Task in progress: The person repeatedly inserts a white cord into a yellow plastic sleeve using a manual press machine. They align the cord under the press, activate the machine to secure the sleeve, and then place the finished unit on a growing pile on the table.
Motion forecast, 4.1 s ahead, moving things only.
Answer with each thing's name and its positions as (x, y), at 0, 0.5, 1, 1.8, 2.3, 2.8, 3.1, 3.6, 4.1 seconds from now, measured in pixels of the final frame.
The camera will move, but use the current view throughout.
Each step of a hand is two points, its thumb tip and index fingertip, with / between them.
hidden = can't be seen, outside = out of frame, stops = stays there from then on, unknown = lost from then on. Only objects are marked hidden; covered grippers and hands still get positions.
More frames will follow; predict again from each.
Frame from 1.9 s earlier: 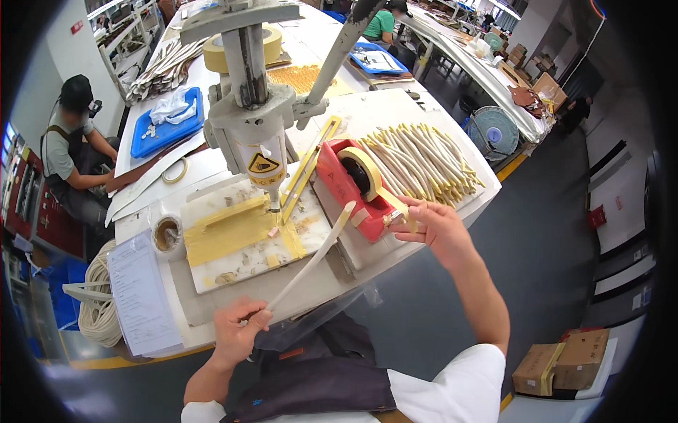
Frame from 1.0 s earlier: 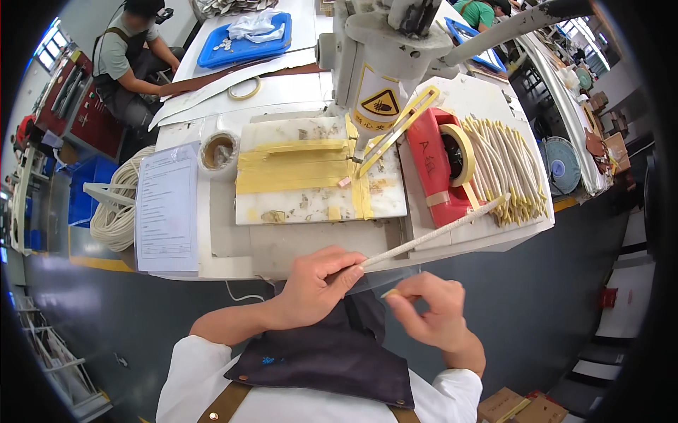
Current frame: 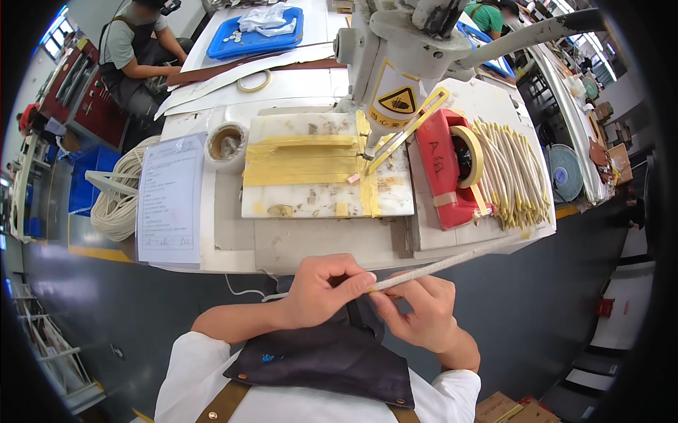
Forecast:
long white cord: (429, 270) (434, 267) (407, 242) (437, 269) (444, 271) (420, 268) (396, 253) (404, 239) (410, 240)
piece of yellow tape: (370, 290) (377, 293) (363, 295) (379, 275) (385, 270) (367, 264) (362, 273) (369, 292) (365, 305)
left hand: (370, 288)/(367, 284) (376, 293)/(374, 288) (360, 288)/(359, 303) (372, 281)/(376, 270) (363, 272)/(376, 258) (363, 271)/(368, 262) (358, 276)/(357, 278) (360, 284)/(353, 302) (358, 288)/(352, 308)
right hand: (374, 294)/(389, 291) (390, 287)/(397, 280) (375, 284)/(376, 277) (390, 272)/(386, 256) (386, 281)/(383, 264) (381, 270)/(381, 261) (376, 279)/(377, 269) (380, 298)/(383, 289) (388, 307)/(382, 298)

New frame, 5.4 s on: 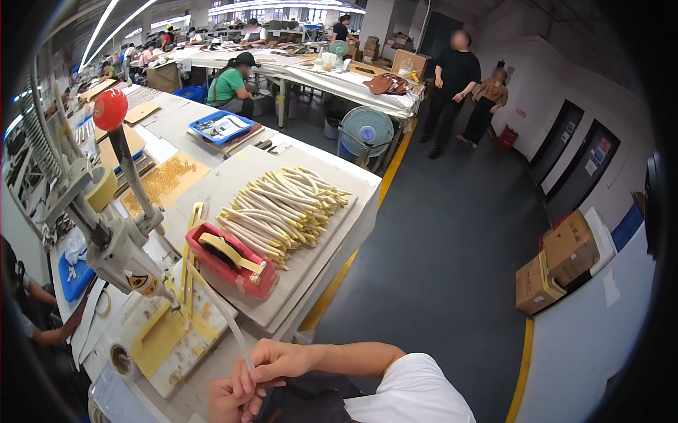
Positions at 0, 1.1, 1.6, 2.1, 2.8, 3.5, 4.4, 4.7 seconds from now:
long white cord: (240, 342) (265, 319) (244, 328) (242, 330) (251, 333) (215, 335) (199, 333) (194, 322)
piece of yellow tape: hidden (241, 360) (249, 375) (240, 374) (236, 376) (206, 356) (198, 344) (194, 337)
left hand: (248, 381)/(260, 389) (242, 369)/(235, 362) (237, 377)/(252, 388) (239, 378)/(250, 382) (233, 383)/(235, 379) (202, 384)/(195, 377) (200, 376)/(192, 370) (194, 366)/(188, 358)
right hand: (253, 376)/(251, 391) (247, 366)/(233, 356) (246, 375)/(247, 380) (236, 347)/(229, 354) (244, 335)/(237, 347) (231, 294)/(220, 292) (197, 278)/(205, 286) (194, 276)/(200, 278)

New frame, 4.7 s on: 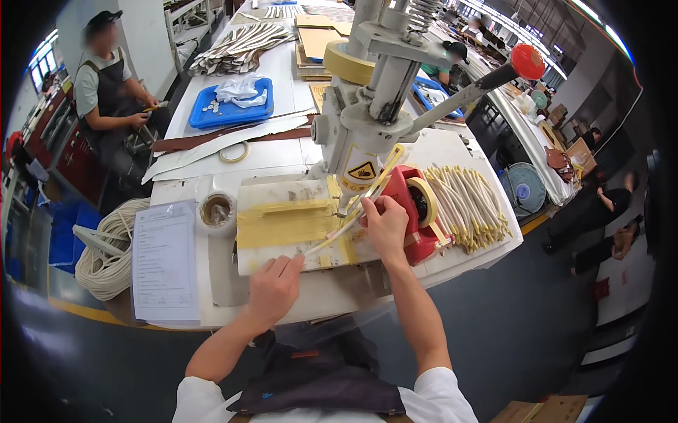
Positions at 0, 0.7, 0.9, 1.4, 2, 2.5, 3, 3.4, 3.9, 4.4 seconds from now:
piece of yellow tape: (321, 245) (326, 232) (327, 234) (336, 227) (336, 226) (336, 231) (336, 231) (335, 231) (339, 222) hidden
press lever with red knob: (466, 95) (466, 95) (466, 95) (466, 95) (466, 95) (466, 95) (466, 95) (466, 95) (461, 87) (436, 182)
left hand: (298, 270)/(301, 259) (303, 254)/(307, 247) (309, 254)/(314, 244) (308, 254)/(321, 238) (313, 252)/(320, 239) (317, 249)/(320, 243) (317, 248)/(321, 241) (318, 251)/(324, 243) (312, 253)/(316, 242) (317, 257)/(320, 242)
right hand: (364, 199)/(365, 204) (357, 202)/(363, 190) (360, 200)/(367, 189) (360, 203)/(369, 194) (354, 204)/(361, 191) (351, 217)/(359, 189) (351, 221)/(359, 191) (353, 212)/(359, 187) (559, 59)/(518, 32) (498, 278)/(477, 278)

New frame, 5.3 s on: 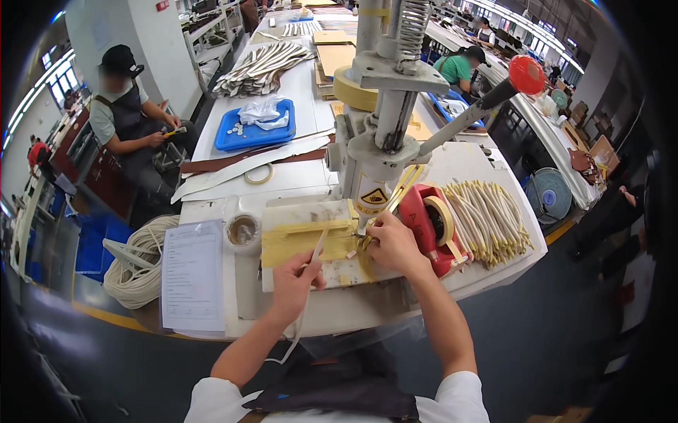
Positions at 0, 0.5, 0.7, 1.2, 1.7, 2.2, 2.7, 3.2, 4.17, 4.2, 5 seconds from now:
long white cord: (311, 270) (306, 289) (318, 308) (337, 337) (340, 362) (344, 369) (339, 361) (313, 299) (298, 272) stops
short white cord piece with yellow tips: (390, 207) (384, 266) (370, 317) (393, 299) (392, 297) (392, 307) (379, 304) (483, 205) hidden hidden hidden
left hand: (318, 261)/(322, 251) (311, 287)/(319, 281) (348, 314)/(354, 302) (372, 357)/(379, 338) (371, 366)/(375, 354) (370, 374)/(377, 363) (370, 367)/(374, 347) (313, 303)/(320, 289) (253, 281)/(250, 277) (254, 280)/(251, 277) (257, 281)/(256, 277)
right hand: (373, 244)/(368, 232) (373, 262)/(372, 254) (380, 297)/(388, 284) (411, 252)/(408, 248) (412, 250)/(395, 252) (401, 251)/(385, 265) (389, 290)/(374, 278) (477, 197)/(483, 190) (353, 271)/(353, 265) stops

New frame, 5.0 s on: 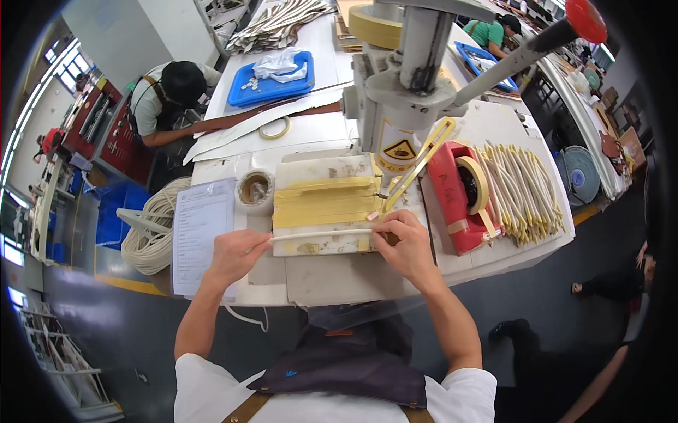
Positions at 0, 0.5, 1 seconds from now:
long white cord: (316, 235) (315, 232) (364, 252)
left hand: (269, 244)/(269, 239) (262, 243)/(264, 241) (328, 295)/(335, 296)
right hand: (377, 237)/(377, 230) (484, 222)/(488, 206) (493, 213)/(486, 222)

